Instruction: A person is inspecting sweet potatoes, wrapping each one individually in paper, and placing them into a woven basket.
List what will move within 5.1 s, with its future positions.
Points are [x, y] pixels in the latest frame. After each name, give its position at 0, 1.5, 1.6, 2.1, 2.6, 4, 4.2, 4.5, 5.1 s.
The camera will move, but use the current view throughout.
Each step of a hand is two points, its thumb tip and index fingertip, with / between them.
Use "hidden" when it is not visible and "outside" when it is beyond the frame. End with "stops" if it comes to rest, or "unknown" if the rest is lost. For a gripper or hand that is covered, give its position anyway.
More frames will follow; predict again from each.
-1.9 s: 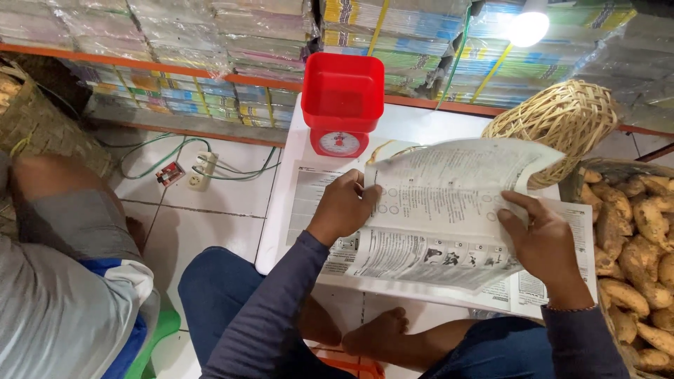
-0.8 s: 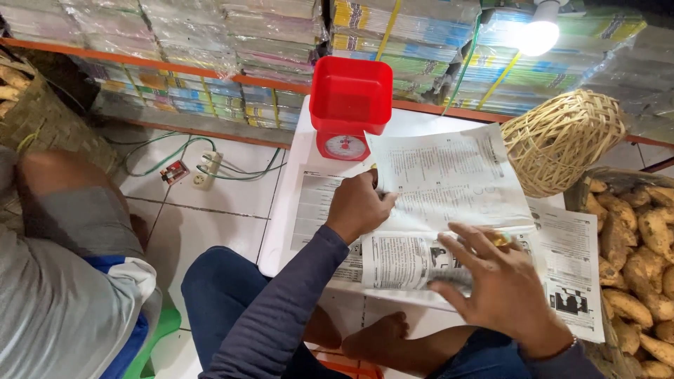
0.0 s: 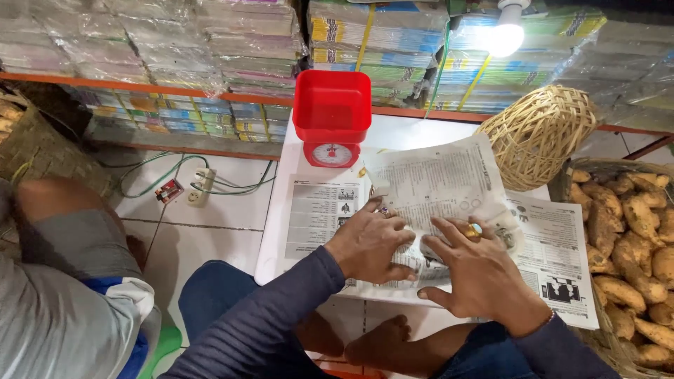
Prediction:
printed paper sheet with circle diagrams: [440, 216] [426, 225] [427, 224] [428, 243] [426, 253] [426, 246] [427, 243] [426, 239] [440, 227]
small open woven basket: [418, 201] [418, 201] [418, 201] [418, 201] [418, 201] [451, 199] [449, 199] [444, 195] [444, 197]
left hand: [416, 279]/[407, 240] [429, 271]/[397, 243] [434, 253]/[403, 237] [409, 247]/[393, 239] [405, 250]/[400, 243] [400, 288]/[387, 252] [419, 193]/[429, 217] [427, 204]/[424, 224] [408, 229]/[393, 234]
right hand: [419, 293]/[422, 235] [424, 242]/[433, 240] [430, 243]/[444, 243] [430, 239]/[440, 244] [422, 249]/[435, 251] [421, 253]/[439, 253] [432, 239]/[442, 234] [424, 235]/[437, 238] [431, 284]/[436, 262]

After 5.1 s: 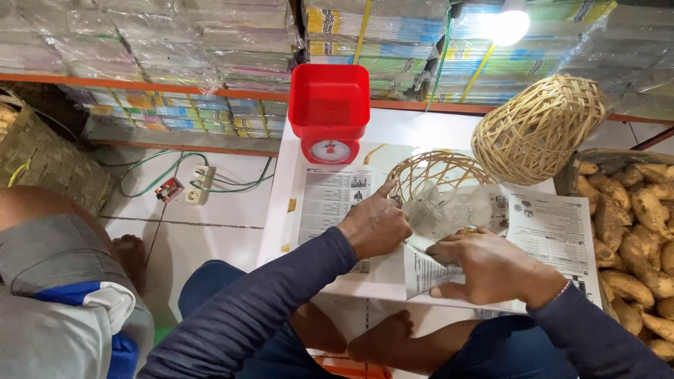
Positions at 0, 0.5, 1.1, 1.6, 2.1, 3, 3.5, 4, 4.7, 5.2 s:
printed paper sheet with circle diagrams: [442, 226] [455, 215] [429, 221] [425, 206] [407, 217] [441, 188] [432, 198] [419, 201] [415, 188] [419, 183]
small open woven basket: [444, 200] [438, 194] [424, 193] [416, 193] [410, 194] [424, 190] [426, 213] [416, 222] [411, 207] [414, 206]
left hand: [409, 228]/[394, 233] [400, 232]/[392, 237] [383, 215]/[382, 225] [421, 264]/[417, 248] [371, 228]/[369, 236] [410, 240]/[411, 240] [409, 255]/[413, 256] [407, 268]/[408, 271] [416, 252]/[419, 256] [404, 250]/[422, 237]
right hand: [433, 286]/[437, 262] [419, 222]/[420, 218] [517, 263]/[520, 241] [429, 254]/[428, 251] [469, 216]/[455, 221] [445, 241]/[440, 251] [448, 266]/[434, 250] [419, 250]/[430, 251] [441, 225]/[433, 223] [566, 263]/[580, 257]

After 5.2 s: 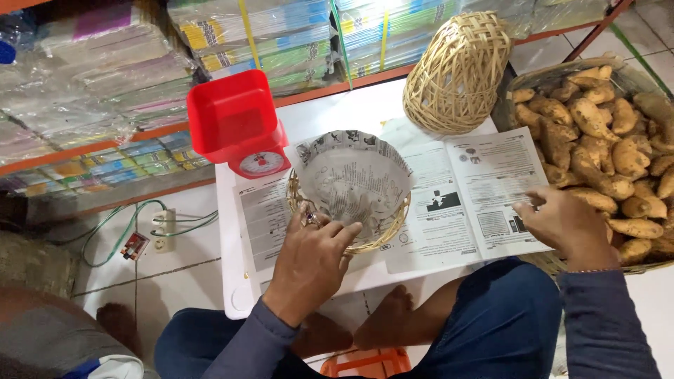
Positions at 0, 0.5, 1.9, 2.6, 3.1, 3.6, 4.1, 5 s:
printed paper sheet with dark pictures and QR code: [463, 200] [472, 198] [477, 180] [515, 181] [510, 178] [515, 173] stops
left hand: [347, 246]/[361, 227] [342, 259]/[353, 228] [485, 255]/[491, 238] [499, 205]/[493, 211] [508, 217]/[495, 225] [508, 216]/[515, 212] [516, 217]/[520, 212] [516, 218]/[519, 215]
right hand: [513, 204]/[528, 192] [526, 220]/[563, 220] [552, 229]/[566, 222] [501, 226]/[512, 229] [496, 231]/[520, 210] [541, 223]/[526, 208] [539, 224]/[521, 212] [536, 226]/[520, 213]

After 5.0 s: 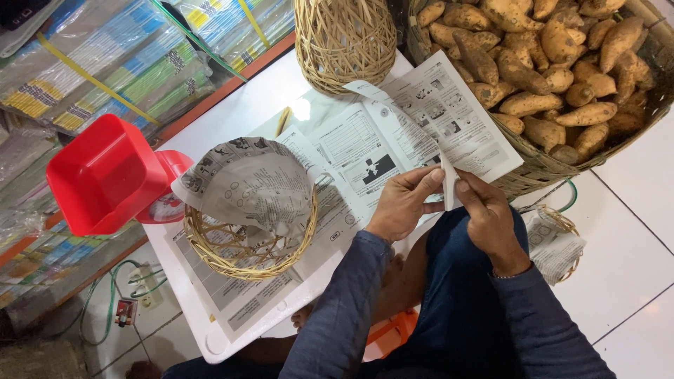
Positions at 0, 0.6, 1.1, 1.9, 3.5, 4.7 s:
printed paper sheet with dark pictures and QR code: [402, 140] [402, 138] [413, 137] [364, 151] [267, 242] [247, 231]
left hand: [442, 172]/[448, 165] [443, 172]/[448, 164] [434, 164]/[436, 167] [390, 160]/[390, 179] [87, 353]/[93, 301] [170, 280]/[178, 268]
right hand: [463, 175]/[445, 164] [461, 177]/[444, 165] [475, 163]/[475, 160] [393, 149]/[384, 154] [412, 207]/[405, 167] [297, 195]/[319, 190]

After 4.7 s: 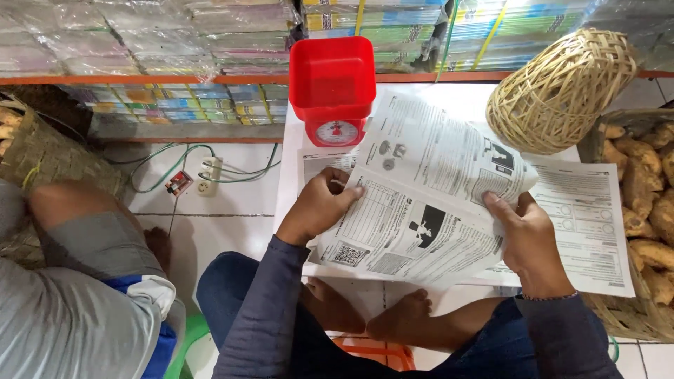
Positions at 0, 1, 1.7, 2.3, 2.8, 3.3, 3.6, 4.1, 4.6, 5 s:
printed paper sheet with dark pictures and QR code: [432, 192] [433, 218] [424, 222] [436, 215] [429, 210] [430, 216] [429, 217] [429, 220] stops
left hand: [362, 186]/[354, 181] [385, 211]/[387, 200] [396, 237]/[354, 197] [438, 311]/[414, 257] [409, 292]/[406, 248] [400, 295]/[402, 250] [418, 286]/[404, 255] [408, 292]/[394, 265] [431, 312]/[398, 271] [422, 317]/[391, 270]
right hand: [488, 193]/[501, 201] [493, 199]/[519, 158] [430, 285]/[422, 236] [438, 252]/[434, 226] [437, 246]/[431, 229] [445, 241]/[441, 232] [444, 244]/[438, 234] [436, 245]/[436, 247] [435, 245]/[442, 246] [429, 236]/[435, 232]

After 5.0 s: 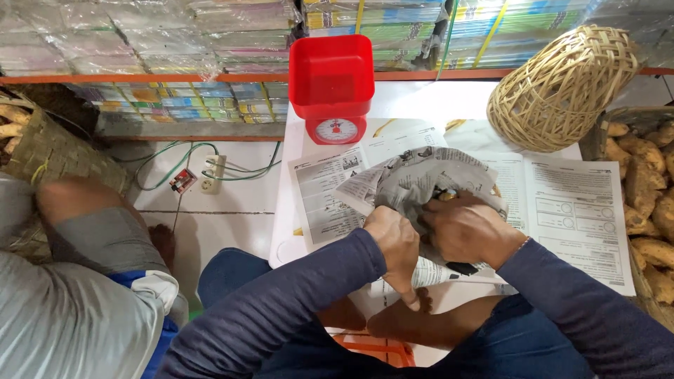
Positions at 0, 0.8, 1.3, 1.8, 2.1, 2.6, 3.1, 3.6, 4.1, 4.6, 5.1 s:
left hand: [416, 311]/[386, 266] [419, 309]/[385, 265] [429, 305]/[404, 266] [423, 308]/[391, 265] [395, 310]/[382, 262] [380, 290]/[381, 258] [400, 246]/[392, 250] [397, 242]/[392, 247] [401, 243]/[393, 252] [403, 242]/[392, 248] [401, 239]/[388, 249]
right hand: [424, 231]/[431, 228] [429, 232]/[429, 224] [413, 233]/[414, 224] [413, 238]/[422, 240] [406, 235]/[421, 244] [423, 251]/[440, 249] [409, 236]/[436, 254] [416, 239]/[424, 250] [416, 243]/[435, 248] [421, 230]/[420, 226] [424, 221]/[423, 220]

